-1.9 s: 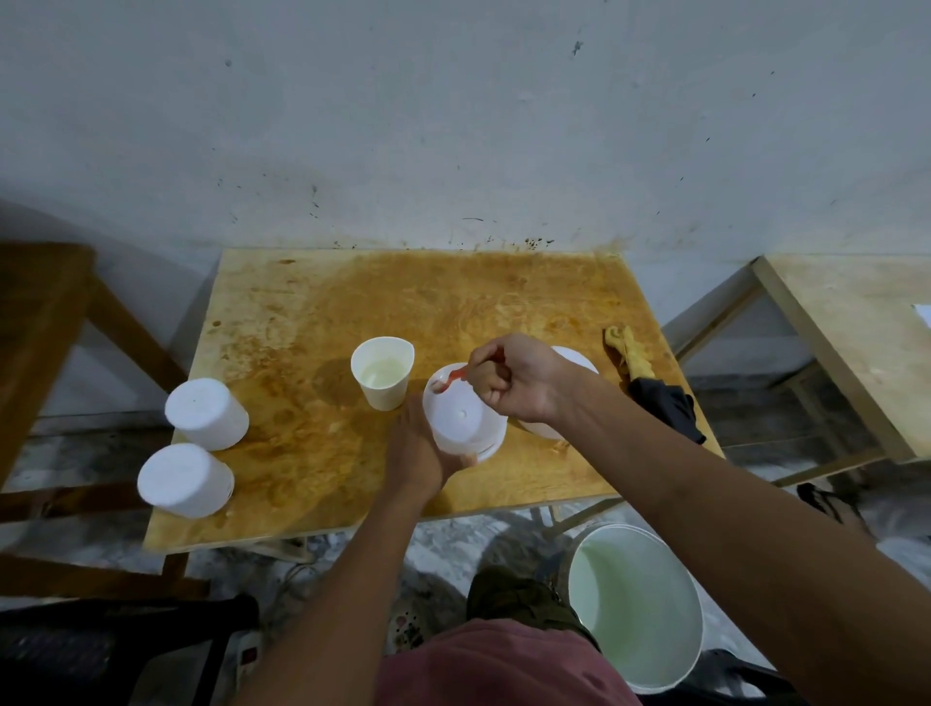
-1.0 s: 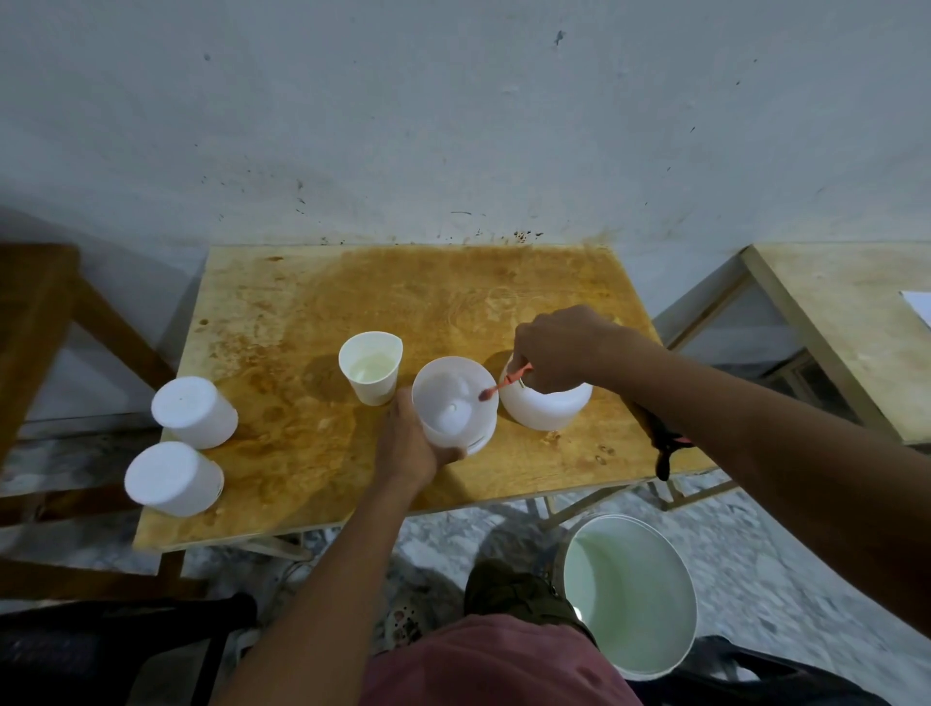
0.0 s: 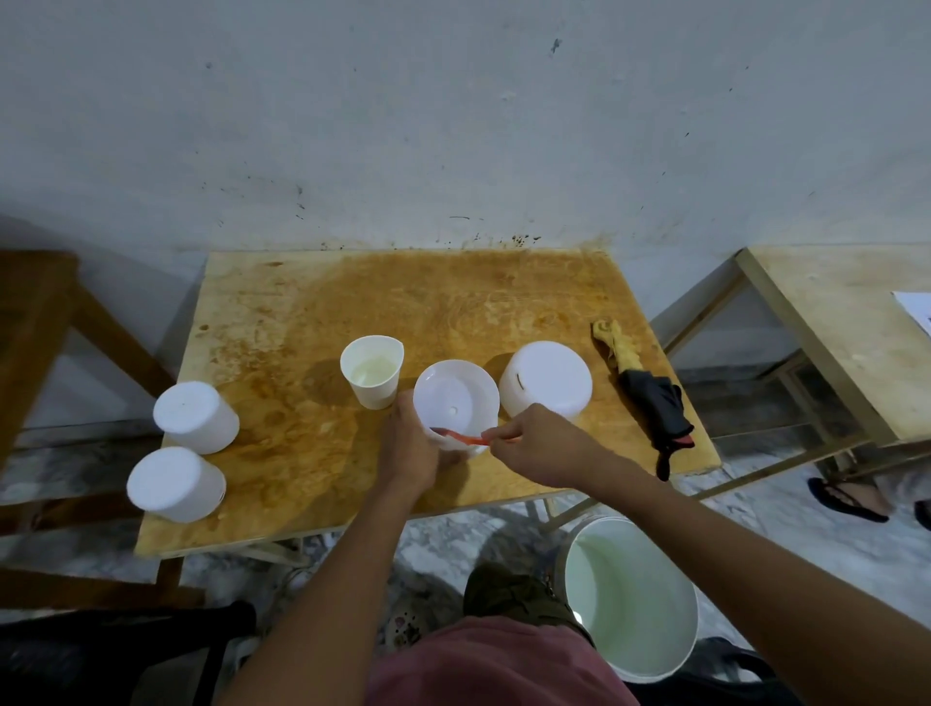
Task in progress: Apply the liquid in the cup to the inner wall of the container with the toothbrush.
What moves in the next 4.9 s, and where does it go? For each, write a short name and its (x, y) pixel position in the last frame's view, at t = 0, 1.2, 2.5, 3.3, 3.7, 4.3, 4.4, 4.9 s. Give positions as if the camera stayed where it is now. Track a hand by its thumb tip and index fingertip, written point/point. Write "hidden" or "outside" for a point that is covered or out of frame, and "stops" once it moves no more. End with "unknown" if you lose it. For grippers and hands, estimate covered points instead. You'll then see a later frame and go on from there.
red toothbrush: (473, 440) (506, 409) (407, 355) (398, 354) (409, 352) stops
white round open container base: (455, 403) (455, 408) (457, 408) (457, 409) (456, 407) (456, 411) (458, 412) (544, 503)
left hand: (480, 438)/(419, 390) (475, 449)/(424, 390) (477, 449)/(426, 382) (475, 448)/(419, 387) (473, 450)/(430, 387) (428, 408)/(424, 396) (427, 405)/(424, 395) (517, 500)/(510, 463)
right hand: (493, 435)/(490, 450) (521, 417)/(521, 407) (411, 343)/(428, 334) (412, 321)/(425, 298) (497, 406)/(502, 416) (485, 400)/(479, 401) (486, 400)/(481, 403) (584, 505)/(567, 481)

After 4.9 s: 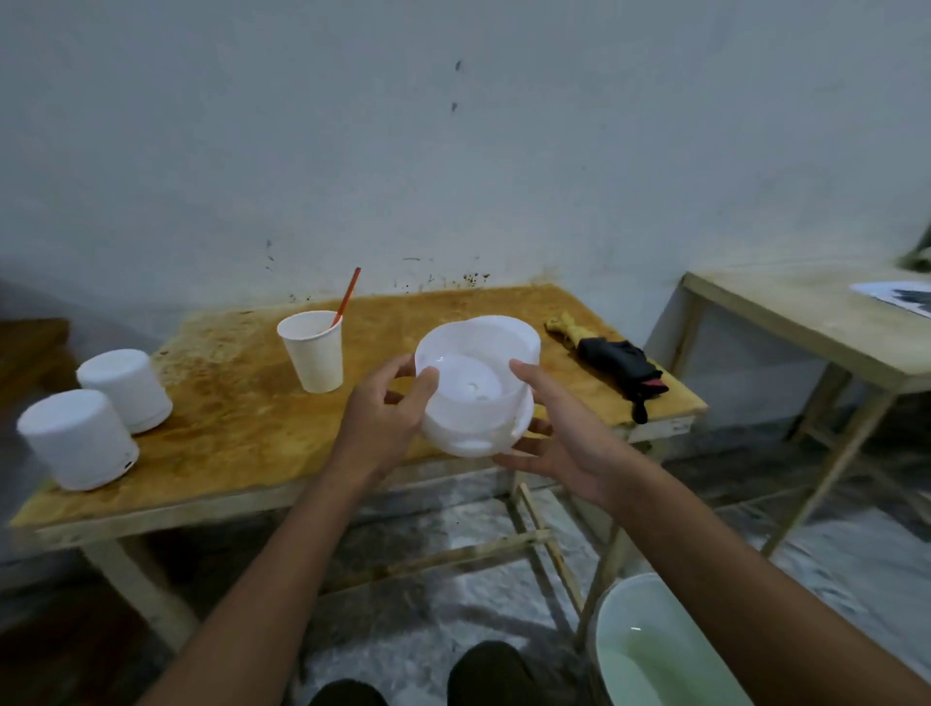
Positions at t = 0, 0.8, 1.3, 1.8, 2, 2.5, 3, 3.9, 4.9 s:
white round open container base: (473, 387) (727, 606) (725, 638) (730, 638) (727, 630) (723, 623) (727, 630) stops
left hand: (431, 363)/(431, 351) (688, 589)/(676, 557) (624, 627)/(606, 620) (601, 655)/(602, 633) (599, 653)/(599, 632) (595, 652)/(594, 631) (596, 653)/(595, 633) (597, 653)/(594, 630) (688, 660)/(646, 579)
right hand: (510, 368)/(501, 376) (766, 620)/(754, 611) (735, 649)/(765, 632) (722, 663)/(784, 635) (717, 661)/(772, 624) (716, 671)/(756, 619) (718, 677)/(765, 633) (705, 676)/(760, 641) (770, 641)/(769, 649)

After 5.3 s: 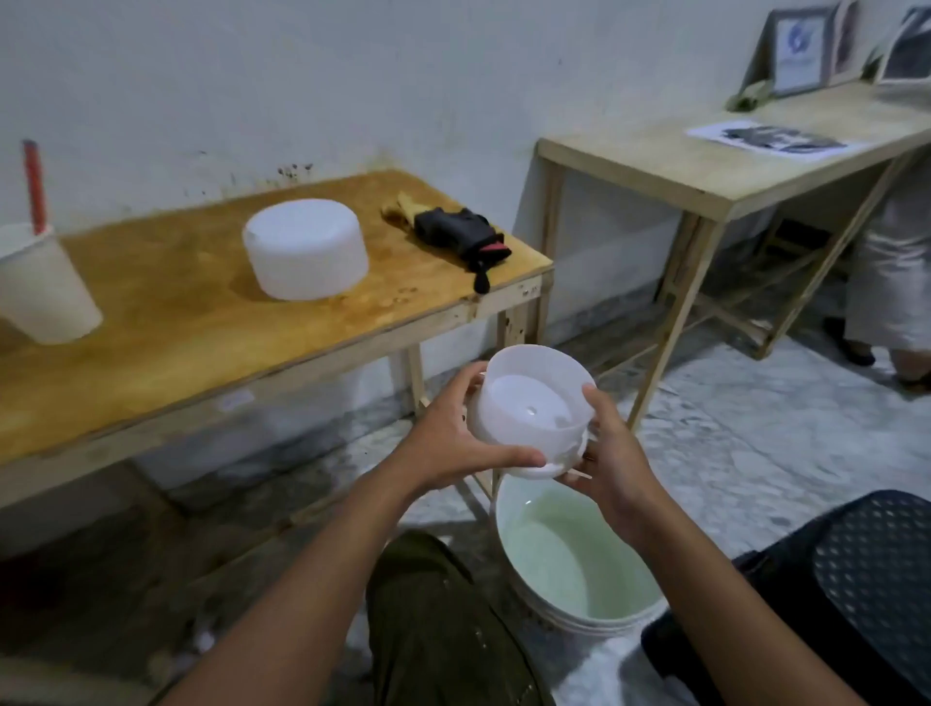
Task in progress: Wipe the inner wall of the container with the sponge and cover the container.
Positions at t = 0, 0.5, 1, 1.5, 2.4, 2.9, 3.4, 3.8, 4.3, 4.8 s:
white round open container base: (534, 409) (326, 309) (248, 281) (247, 278) (247, 278) (186, 292) (178, 292) (185, 294) (193, 293) (194, 289)
yellow sponge cloth: (403, 211) (403, 211) (403, 211) (386, 206) (316, 110) (182, 271) (164, 300) (215, 318) (220, 312) (225, 308)
left hand: (545, 458)/(500, 363) (354, 332)/(281, 250) (275, 293)/(199, 244) (277, 307)/(202, 241) (277, 317)/(212, 240) (235, 347)/(142, 239) (241, 349)/(127, 243) (243, 353)/(125, 252) (248, 356)/(127, 252) (248, 351)/(131, 237)
right hand: (586, 386)/(571, 393) (381, 248)/(358, 277) (328, 223)/(330, 260) (394, 213)/(401, 207) (322, 119)/(307, 87) (212, 253)/(190, 256) (184, 282)/(142, 297) (227, 285)/(202, 309) (234, 283)/(202, 297) (237, 281)/(226, 306)

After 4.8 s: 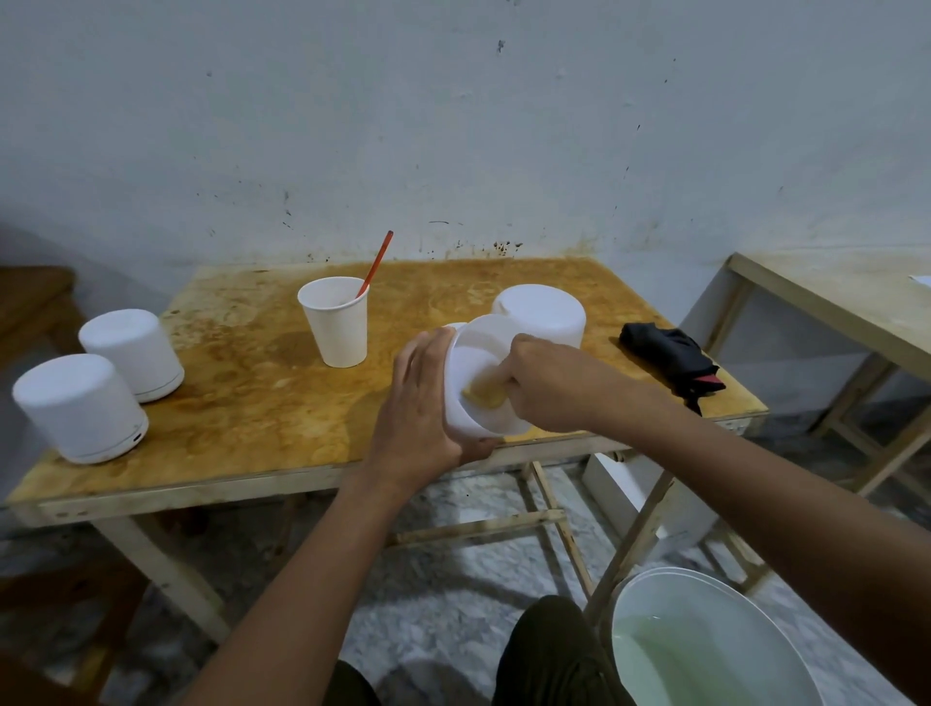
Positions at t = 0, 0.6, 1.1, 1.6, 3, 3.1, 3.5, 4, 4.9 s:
white round open container base: (484, 377) (496, 380) (495, 383) (494, 382) (497, 382) (496, 382) (505, 379) (499, 382) (491, 374)
yellow sponge cloth: (484, 387) (496, 392) (513, 414) (492, 398) (483, 362) (480, 359) (512, 429) (486, 356) (480, 379)
left hand: (507, 437)/(455, 327) (507, 436)/(465, 327) (508, 439)/(463, 330) (507, 432)/(459, 330) (510, 440)/(465, 327) (510, 440)/(463, 327) (509, 442)/(475, 328) (508, 439)/(460, 329) (518, 431)/(462, 326)
right hand: (513, 376)/(488, 387) (518, 378)/(494, 401) (530, 391)/(511, 382) (472, 388)/(464, 389) (534, 370)/(495, 355) (528, 357)/(496, 353) (527, 416)/(520, 451) (522, 355)/(482, 341) (486, 380)/(466, 393)

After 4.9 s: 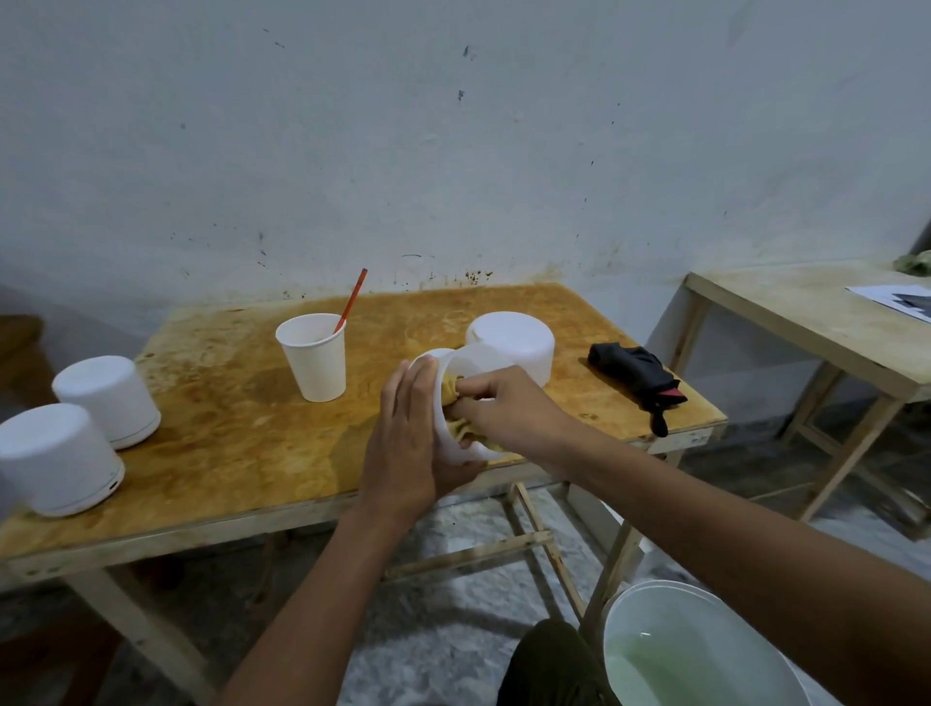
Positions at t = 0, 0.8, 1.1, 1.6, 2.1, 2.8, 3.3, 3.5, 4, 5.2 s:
white round open container base: (465, 400) (456, 403) (455, 395) (456, 401) (457, 397) (429, 394) (423, 390) stops
large white dome lid: (512, 344) (512, 344) (512, 344) (512, 344) (512, 344) (512, 344) (512, 344) (512, 344) (512, 344) (493, 301)
yellow sponge cloth: (455, 406) (462, 375) (441, 405) (437, 380) (454, 426) (486, 380) (558, 384) (558, 384) (563, 383) (586, 389)
left hand: (494, 454)/(436, 356) (488, 453)/(427, 360) (481, 452)/(419, 358) (480, 456)/(426, 356) (482, 458)/(417, 357) (479, 438)/(391, 367) (463, 418)/(379, 364) stops
right hand: (461, 407)/(443, 420) (456, 378)/(446, 362) (458, 415)/(461, 439) (488, 396)/(465, 386) (488, 423)/(495, 446) (495, 383)/(475, 396) (578, 394)/(554, 382) (585, 397)/(573, 382) (562, 369)/(572, 363) (493, 300)/(508, 285)

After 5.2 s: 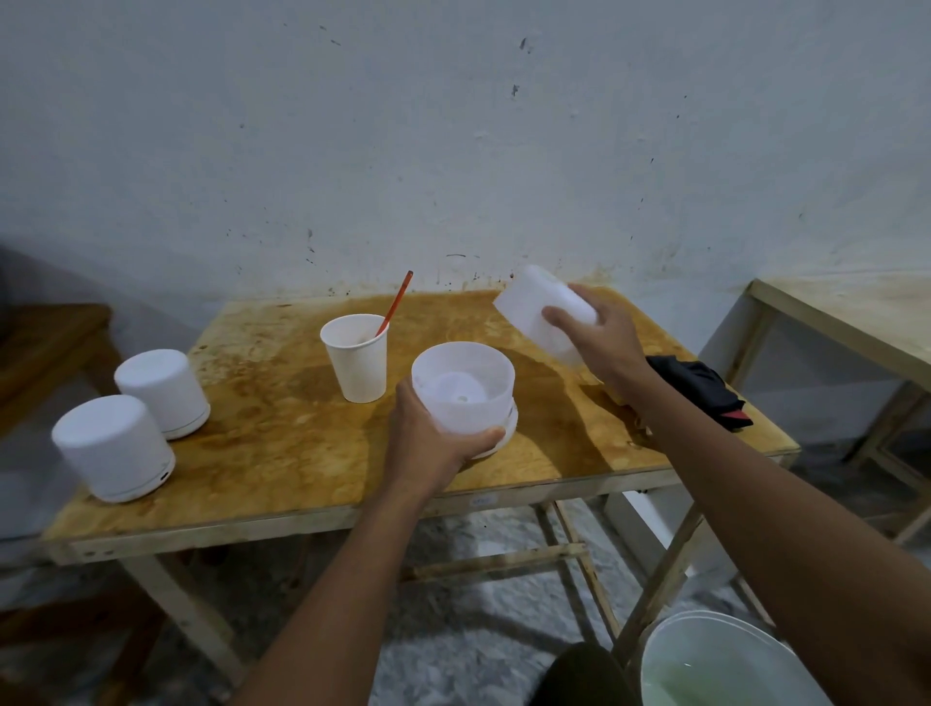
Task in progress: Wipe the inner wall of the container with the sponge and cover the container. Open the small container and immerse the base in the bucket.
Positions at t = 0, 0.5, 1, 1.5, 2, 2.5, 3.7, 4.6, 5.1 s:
white round open container base: (464, 396) (464, 440) hidden hidden hidden hidden hidden hidden hidden
large white dome lid: (545, 311) (463, 372) (457, 396) (457, 396) (473, 391) (537, 323) stops
left hand: (503, 431)/(422, 368) (477, 441)/(397, 357) (418, 362)/(413, 359) (423, 368)/(414, 362) (429, 361)/(419, 357) (505, 301)/(497, 308) (485, 328)/(480, 331) (181, 454)/(42, 462) (171, 456)/(84, 458)
right hand: (542, 307)/(558, 291) (466, 390)/(482, 319) (454, 427)/(466, 358) (463, 406)/(482, 343) (492, 389)/(522, 355) (554, 305)/(563, 302) (517, 349)/(537, 325) (385, 436)/(409, 409) (384, 436)/(409, 404)

